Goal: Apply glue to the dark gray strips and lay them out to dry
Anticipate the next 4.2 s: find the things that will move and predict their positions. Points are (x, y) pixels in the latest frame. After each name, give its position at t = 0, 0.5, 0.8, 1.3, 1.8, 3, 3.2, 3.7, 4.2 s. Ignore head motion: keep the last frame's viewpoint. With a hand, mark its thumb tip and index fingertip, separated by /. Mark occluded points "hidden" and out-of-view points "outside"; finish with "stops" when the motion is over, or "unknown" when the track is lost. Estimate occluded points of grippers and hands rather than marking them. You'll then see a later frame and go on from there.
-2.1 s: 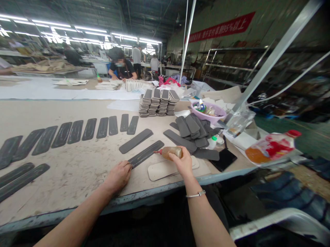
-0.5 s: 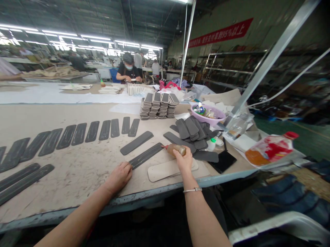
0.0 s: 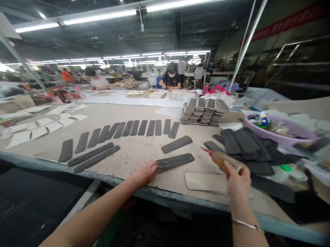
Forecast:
glue bottle with red nozzle: (223, 161) (216, 163) (217, 164) (216, 163) (220, 162) (201, 165) (192, 167) (193, 167) (215, 162)
long dark gray strip: (174, 162) (123, 162) (99, 163) (103, 163) (119, 161) stops
long dark gray strip: (177, 144) (177, 144) (177, 144) (177, 144) (177, 144) (182, 160) stops
right hand: (226, 161)/(235, 162) (217, 163)/(226, 162) (216, 164)/(225, 162) (218, 163)/(227, 162) (224, 163)/(230, 162) (205, 167)/(210, 162) (193, 171)/(199, 164) (193, 170)/(199, 164) (215, 164)/(224, 162)

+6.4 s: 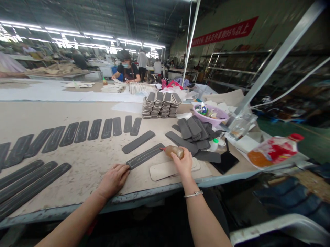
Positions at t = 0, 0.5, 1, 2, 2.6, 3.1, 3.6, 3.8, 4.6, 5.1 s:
glue bottle with red nozzle: (173, 152) (175, 149) (178, 151) (187, 142) (180, 141) (179, 142) (184, 143) (184, 142) (181, 148) (162, 157)
long dark gray strip: (145, 156) (145, 156) (146, 155) (160, 113) (155, 122) stops
long dark gray strip: (138, 142) (138, 142) (138, 142) (138, 142) (138, 142) (138, 142) (141, 140) (142, 139) (153, 154) (149, 155)
left hand: (129, 172)/(131, 168) (130, 171)/(131, 170) (131, 170)/(129, 173) (147, 100)/(146, 102) (146, 125)/(145, 126) (145, 123)/(144, 122) (140, 142)/(138, 144) (139, 141)/(138, 144) (145, 163)/(146, 162) (134, 167)/(134, 167)
right hand: (174, 153)/(180, 148) (175, 151)/(181, 146) (179, 153)/(185, 148) (192, 143)/(194, 142) (184, 142)/(186, 142) (183, 142)/(186, 142) (188, 143)/(192, 142) (189, 144)/(193, 142) (185, 150)/(189, 145) (163, 160)/(168, 152)

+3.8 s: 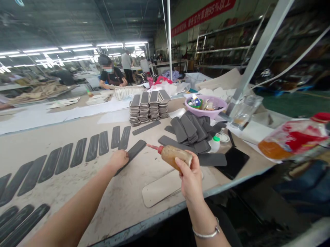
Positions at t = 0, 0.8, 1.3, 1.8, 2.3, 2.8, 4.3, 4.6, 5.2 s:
glue bottle with red nozzle: (175, 156) (171, 166) (150, 181) (138, 190) (159, 169) (164, 166) (166, 168) (154, 177) (169, 161)
long dark gray strip: (132, 153) (145, 172) (140, 175) (138, 174) (138, 178) (137, 178) (136, 180) stops
left hand: (127, 158)/(127, 161) (134, 189)/(136, 186) (121, 197)/(123, 195) (121, 202)/(124, 199) (122, 201)/(124, 199) (122, 202)/(124, 199) (123, 202)/(123, 201) (123, 201)/(124, 201) (123, 200)/(124, 198)
right hand: (179, 159)/(187, 153) (175, 169)/(182, 158) (152, 186)/(157, 171) (140, 195)/(144, 179) (160, 173)/(165, 164) (163, 170)/(170, 160) (166, 172)/(172, 162) (156, 181)/(159, 169) (170, 163)/(176, 156)

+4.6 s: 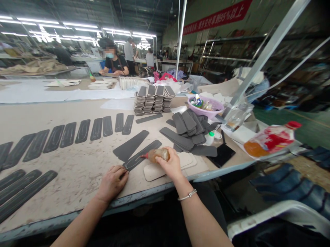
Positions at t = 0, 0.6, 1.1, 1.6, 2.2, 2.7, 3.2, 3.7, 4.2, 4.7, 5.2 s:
glue bottle with red nozzle: (158, 155) (171, 145) (174, 148) (186, 141) (191, 137) (184, 138) (182, 137) (181, 141) (176, 146) (155, 154) (148, 160)
long dark gray strip: (142, 155) (142, 155) (142, 155) (147, 142) (152, 108) (151, 123) stops
long dark gray strip: (133, 145) (133, 145) (133, 145) (133, 145) (133, 145) (133, 145) (133, 145) (135, 143) (145, 150) (142, 151) (144, 152)
left hand: (128, 173)/(127, 173) (128, 172)/(128, 172) (128, 172)/(128, 172) (128, 148)/(128, 150) (141, 103)/(139, 104) (141, 127)/(139, 129) (139, 128)/(138, 128) (128, 157)/(127, 157) (132, 163)/(133, 162) (128, 168)/(131, 166) (127, 169)/(130, 169)
right hand: (159, 158)/(162, 150) (171, 147)/(177, 141) (174, 149)/(180, 143) (189, 141)/(193, 140) (196, 138)/(198, 138) (189, 138)/(192, 136) (188, 138)/(191, 137) (185, 141)/(189, 140) (179, 146)/(183, 143) (157, 156)/(162, 148) (148, 163)/(154, 153)

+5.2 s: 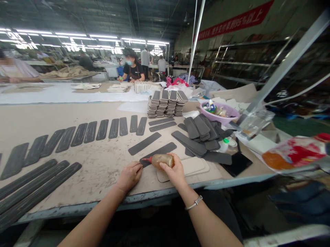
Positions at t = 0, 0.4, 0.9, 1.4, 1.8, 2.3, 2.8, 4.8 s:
glue bottle with red nozzle: (162, 161) (169, 158) (185, 150) (161, 161) (162, 165) (180, 154) (172, 156) (188, 149)
long dark gray strip: (158, 153) (159, 154) (159, 155) (157, 153) (157, 153) (157, 153) (156, 153) (147, 153)
left hand: (142, 168)/(144, 168) (142, 168)/(144, 168) (143, 168)/(143, 168) (142, 168)/(143, 168) (143, 168)/(143, 169) (143, 168)/(143, 168) (143, 168)/(143, 168) (128, 159)/(130, 159)
right hand: (163, 164)/(168, 155) (169, 161)/(174, 154) (185, 152)/(192, 147) (162, 164)/(167, 155) (163, 167)/(167, 159) (180, 155)/(186, 150) (173, 158)/(178, 150) (187, 149)/(194, 146)

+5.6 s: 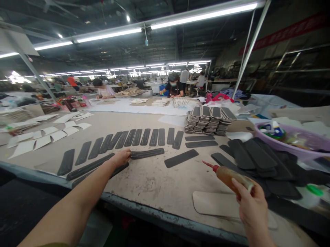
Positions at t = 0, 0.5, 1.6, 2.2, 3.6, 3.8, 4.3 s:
glue bottle with red nozzle: (233, 179) (232, 178) (225, 182) (197, 189) (198, 188) (199, 190) (220, 185)
long dark gray strip: (181, 158) (181, 158) (190, 175) stops
left hand: (129, 157)/(130, 159) (129, 156)/(131, 156) (177, 187)/(178, 186) (175, 192)/(177, 191) stops
right hand: (233, 180)/(243, 178) (233, 178)/(240, 177) (230, 184)/(233, 180) (199, 192)/(204, 183) (200, 192)/(205, 181) (201, 194)/(205, 183) (220, 187)/(226, 181)

